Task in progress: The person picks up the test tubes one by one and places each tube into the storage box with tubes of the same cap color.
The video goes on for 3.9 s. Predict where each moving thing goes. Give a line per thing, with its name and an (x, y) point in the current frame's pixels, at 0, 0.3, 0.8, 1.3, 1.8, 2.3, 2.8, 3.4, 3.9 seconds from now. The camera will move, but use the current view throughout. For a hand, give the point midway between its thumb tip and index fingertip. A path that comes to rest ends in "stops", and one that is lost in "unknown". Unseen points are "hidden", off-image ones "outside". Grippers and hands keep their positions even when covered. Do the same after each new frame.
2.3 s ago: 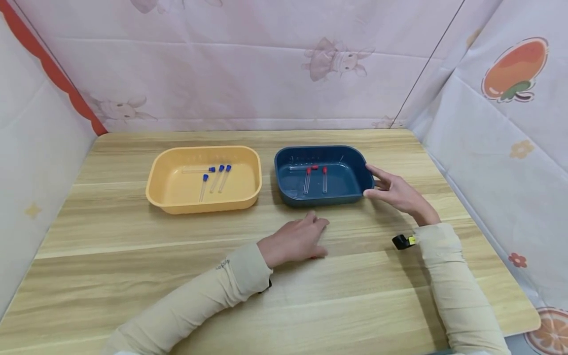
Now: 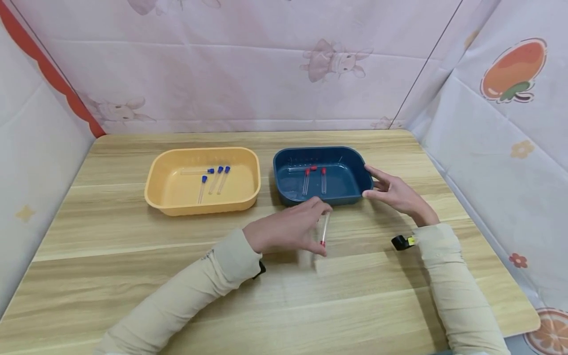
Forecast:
clear test tube with red cap: (325, 229) (327, 199) (319, 168) (309, 160) (320, 165) (332, 172) (338, 175) (340, 174) hidden
left hand: (326, 231) (328, 203) (320, 170) (309, 161) (321, 166) (333, 172) (337, 176) stops

